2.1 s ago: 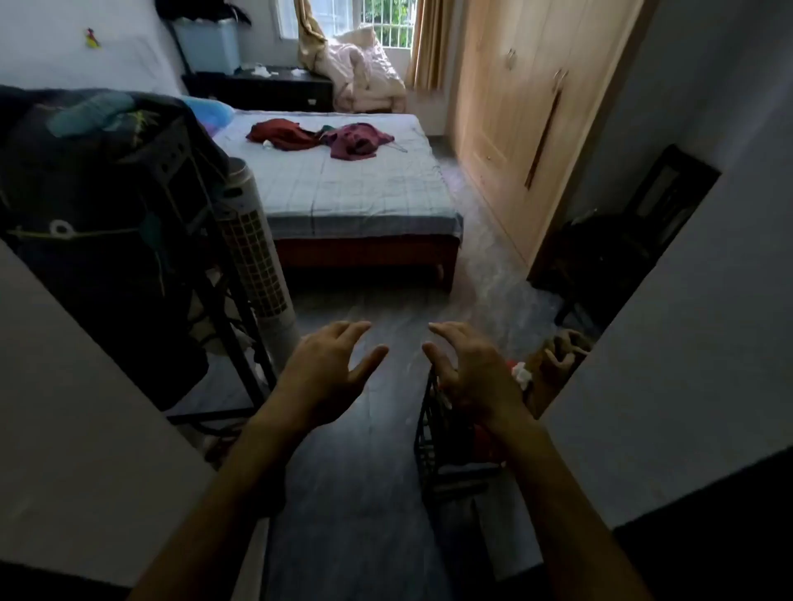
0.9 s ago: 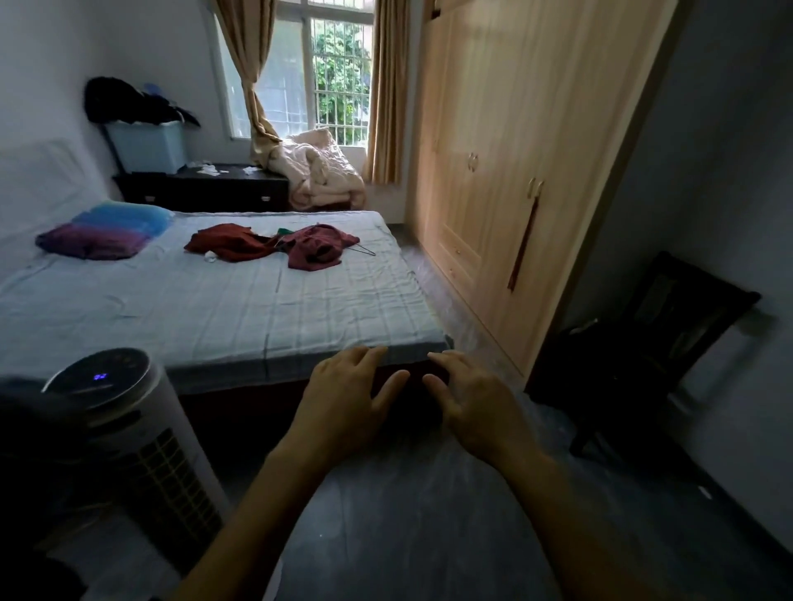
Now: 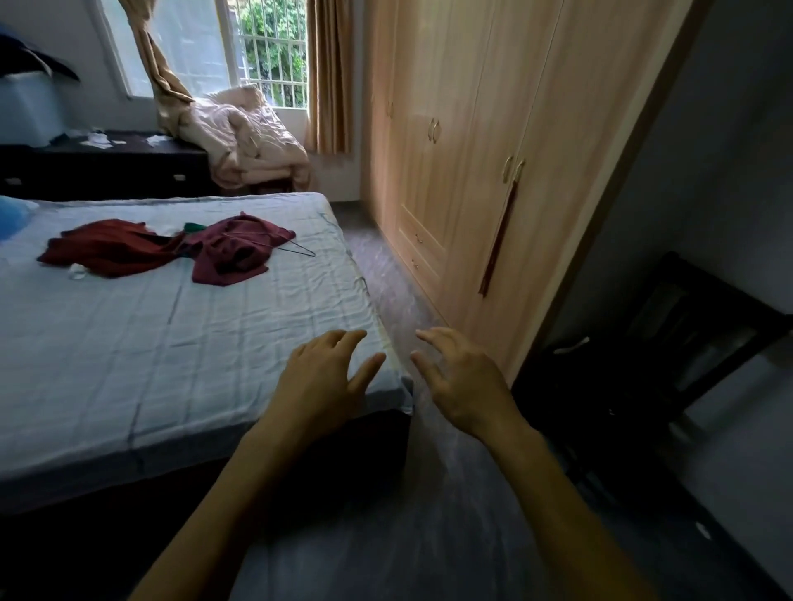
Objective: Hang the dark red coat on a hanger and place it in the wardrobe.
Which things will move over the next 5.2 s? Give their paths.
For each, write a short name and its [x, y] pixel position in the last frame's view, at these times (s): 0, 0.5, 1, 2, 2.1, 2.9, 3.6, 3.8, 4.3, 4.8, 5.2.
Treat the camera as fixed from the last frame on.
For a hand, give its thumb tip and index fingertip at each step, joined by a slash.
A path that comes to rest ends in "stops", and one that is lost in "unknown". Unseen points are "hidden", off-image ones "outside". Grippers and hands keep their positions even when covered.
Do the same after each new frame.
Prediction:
left hand: [382, 352]/[365, 326] [409, 245]/[398, 240] [459, 223]/[445, 223] [400, 168]/[388, 173] [395, 166]/[382, 174] [358, 148]/[345, 157] [305, 156]/[296, 161] [293, 162]/[284, 168] [271, 176]/[264, 184] [245, 206]/[238, 212] [229, 228]/[218, 230]
right hand: [414, 350]/[415, 330] [431, 246]/[434, 240] [475, 213]/[472, 208] [408, 169]/[402, 169] [399, 168]/[394, 169] [360, 152]/[354, 156] [311, 158]/[305, 163] [299, 164]/[293, 171] [281, 185]/[278, 193] [285, 220]/[283, 226] [285, 234]/[290, 236]

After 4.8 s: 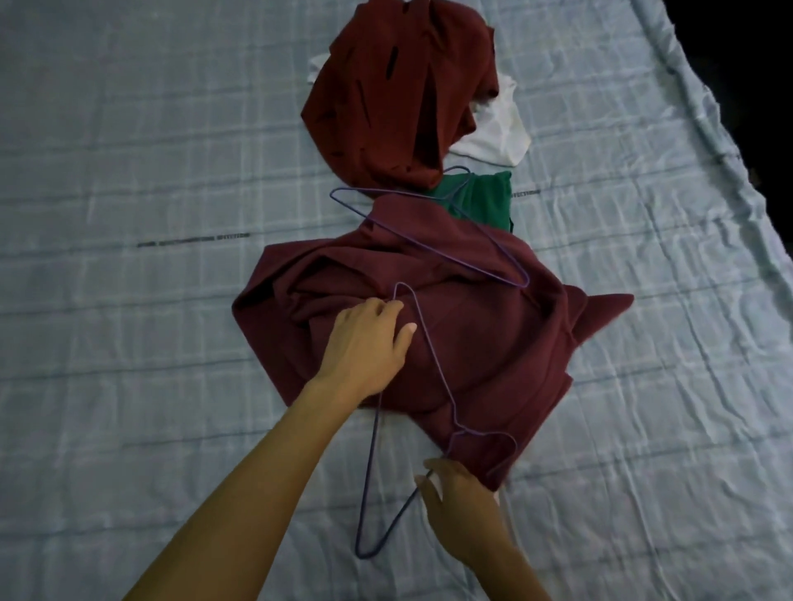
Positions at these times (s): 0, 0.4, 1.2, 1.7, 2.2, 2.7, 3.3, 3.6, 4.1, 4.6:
dark red collared coat: [428, 325] [428, 325] [418, 323] [410, 320] [401, 333] [399, 332] [382, 359] [356, 406] [254, 525] outside
purple wire hanger: [418, 421] [417, 417] [431, 392] [462, 386] [454, 389] [439, 395] [457, 443] [503, 582] [436, 578] hidden
left hand: [410, 323]/[398, 302] [380, 282]/[373, 256] [365, 297]/[368, 287] [363, 285]/[375, 276] [362, 398]/[358, 388] [343, 358]/[332, 337] [264, 237]/[279, 228] [151, 151]/[201, 126] unknown
right hand: [417, 470]/[420, 452] [427, 450]/[444, 464] [455, 383]/[450, 370] [473, 386]/[469, 365] [461, 396]/[458, 367] [445, 401]/[439, 378] [497, 486]/[472, 465] outside outside unknown

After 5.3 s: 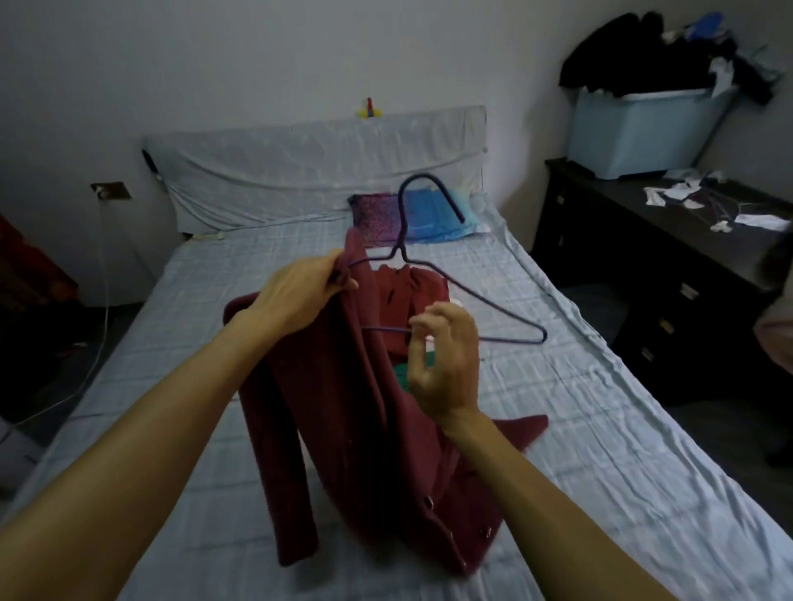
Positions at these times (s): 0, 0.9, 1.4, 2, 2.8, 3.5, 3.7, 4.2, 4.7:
dark red collared coat: [365, 427] [363, 419] [358, 370] [370, 384] [385, 342] [429, 330] [436, 326] [427, 327] [413, 305]
purple wire hanger: [406, 291] [394, 291] [358, 267] [404, 266] [375, 206] [388, 180] [415, 177] [414, 177] [420, 143]
left hand: [354, 284]/[347, 271] [332, 287]/[334, 263] [278, 254]/[284, 233] [313, 260]/[327, 237] [324, 209]/[319, 187] [351, 195]/[344, 182] [341, 179]/[347, 188] [325, 202]/[335, 180] [363, 157]/[355, 163]
right hand: [423, 326]/[418, 319] [428, 400]/[422, 392] [511, 284]/[503, 285] [478, 228]/[474, 224] [447, 214]/[451, 204] [472, 178]/[490, 178] [493, 185]/[506, 180] [491, 185]/[501, 190] [523, 130]/[513, 98]

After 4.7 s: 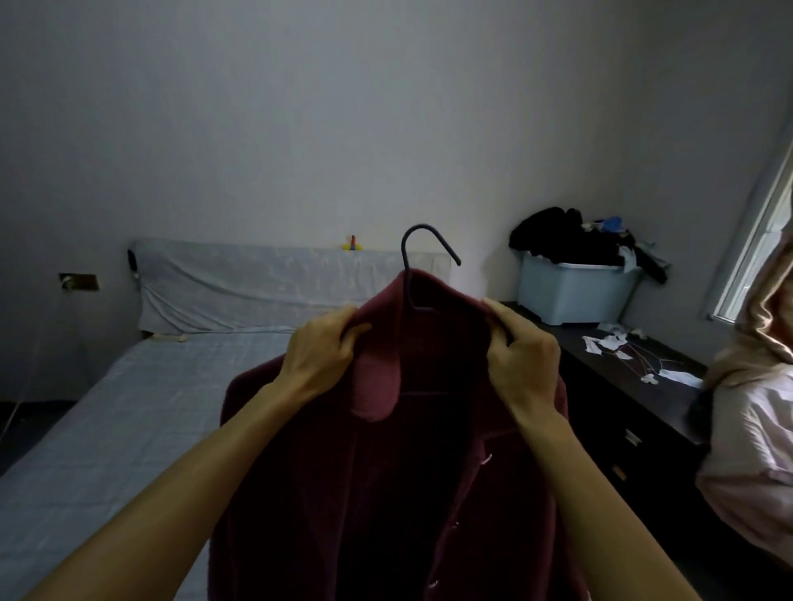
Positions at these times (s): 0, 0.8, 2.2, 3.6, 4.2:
dark red collared coat: [396, 459] [367, 420] outside hidden hidden
purple wire hanger: [413, 316] [380, 226] outside hidden hidden
left hand: [364, 320]/[355, 322] [342, 276]/[334, 277] outside unknown
right hand: [493, 319]/[486, 296] [454, 291]/[449, 283] unknown

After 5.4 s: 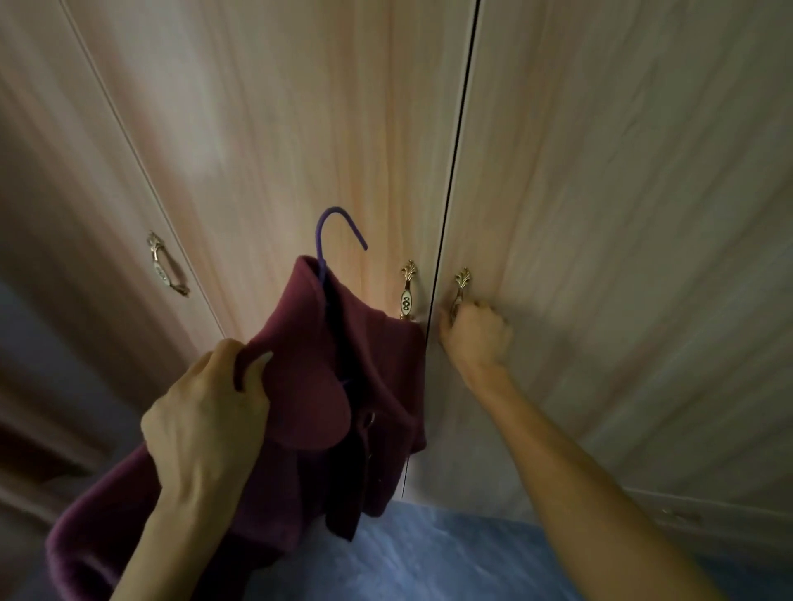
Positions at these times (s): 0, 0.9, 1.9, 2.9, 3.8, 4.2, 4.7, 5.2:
dark red collared coat: [304, 427] [209, 512] outside outside [266, 471] [259, 557] hidden hidden
purple wire hanger: [322, 258] [270, 304] outside [592, 297] [282, 131] [268, 177] hidden hidden
right wooden wardrobe door: [570, 235] [608, 265] outside [703, 377] stops
left wooden wardrobe door: [297, 161] [297, 161] [297, 161] [297, 161] outside outside outside hidden
left hand: [262, 352]/[252, 365] [182, 419]/[163, 435] outside [279, 551]/[236, 532] [162, 343]/[153, 344] [146, 439]/[133, 440] unknown
right hand: [448, 305]/[460, 316] [477, 403]/[485, 411] outside [662, 335]/[646, 279] [396, 148]/[463, 72] [385, 162]/[467, 106] [198, 276]/[331, 171] outside

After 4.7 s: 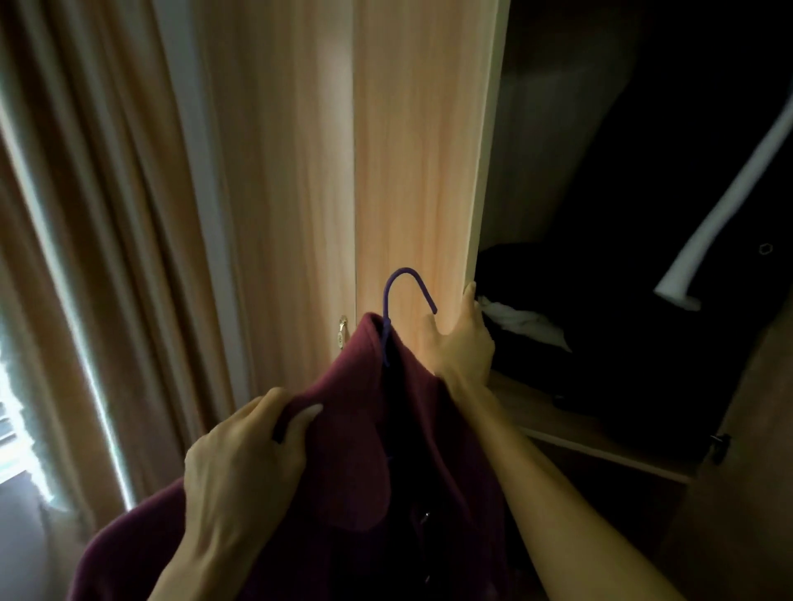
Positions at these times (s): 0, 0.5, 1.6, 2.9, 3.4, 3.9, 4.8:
dark red collared coat: [359, 496] outside [195, 517] [496, 115] [530, 67] [554, 52] [566, 38]
purple wire hanger: [387, 320] [232, 339] [246, 239] outside outside outside outside
left wooden wardrobe door: [421, 174] [246, 179] [232, 125] [232, 125] [232, 125] hidden hidden
left hand: [320, 411]/[304, 423] [134, 467]/[121, 481] [181, 327]/[163, 330] outside outside outside outside
right hand: [428, 310]/[475, 282] [276, 323]/[294, 302] [332, 296]/[326, 284] [585, 91]/[594, 58] [610, 40]/[621, 11] [623, 41]/[624, 26] [622, 30]/[615, 20]

